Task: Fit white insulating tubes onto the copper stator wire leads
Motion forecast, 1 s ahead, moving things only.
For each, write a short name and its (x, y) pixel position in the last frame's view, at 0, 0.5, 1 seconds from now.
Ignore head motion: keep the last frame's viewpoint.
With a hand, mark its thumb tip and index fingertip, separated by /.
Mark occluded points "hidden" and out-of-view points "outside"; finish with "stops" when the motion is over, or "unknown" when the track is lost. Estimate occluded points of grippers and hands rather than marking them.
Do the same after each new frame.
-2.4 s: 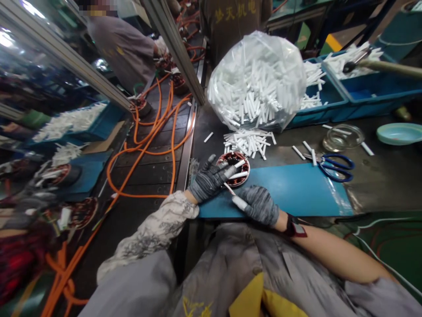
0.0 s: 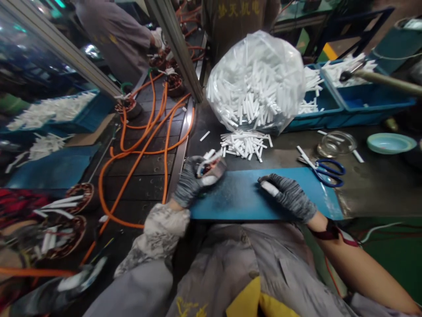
copper-wound stator: (211, 168) (161, 189) (100, 214)
right hand: (262, 184)/(258, 183) (260, 155)/(255, 154) (264, 153)/(264, 149)

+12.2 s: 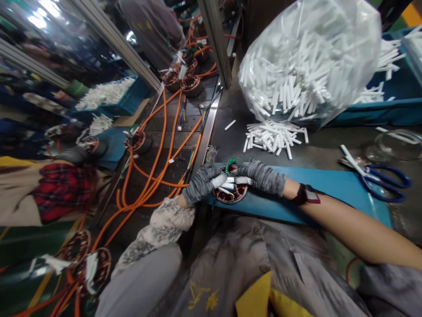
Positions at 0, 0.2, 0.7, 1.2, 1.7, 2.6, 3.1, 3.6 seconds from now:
left hand: (225, 176)/(225, 180) (225, 176)/(226, 179) (236, 178)/(229, 177) (231, 173)/(227, 174) (227, 183)/(235, 176) (230, 189)/(228, 185) (251, 190)/(248, 186) (216, 217)/(225, 170)
right hand: (233, 180)/(227, 178) (234, 179)/(226, 178) (240, 174)/(232, 164) (259, 177)/(251, 171) (235, 190)/(230, 184) (232, 187)/(230, 183) (248, 183)/(249, 182) (238, 201)/(235, 200)

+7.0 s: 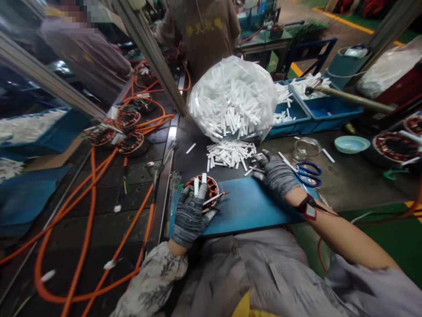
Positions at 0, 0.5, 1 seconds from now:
left hand: (215, 203)/(206, 182) (202, 202)/(209, 197) (205, 202)/(211, 196)
right hand: (254, 172)/(254, 156) (285, 165)/(286, 165) (240, 187)/(235, 183)

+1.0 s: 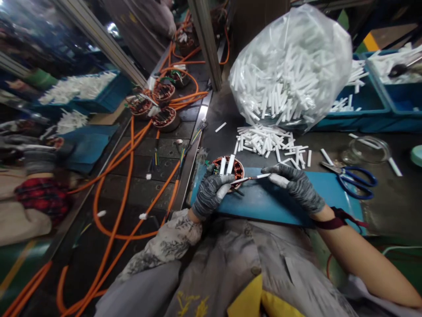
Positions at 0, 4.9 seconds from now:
copper-wound stator: (226, 174) (248, 181)
single white insulating tube: (263, 176) (247, 178)
left hand: (228, 183)/(234, 178) (223, 176)/(222, 172)
right hand: (268, 176)/(262, 171) (269, 188)/(261, 184)

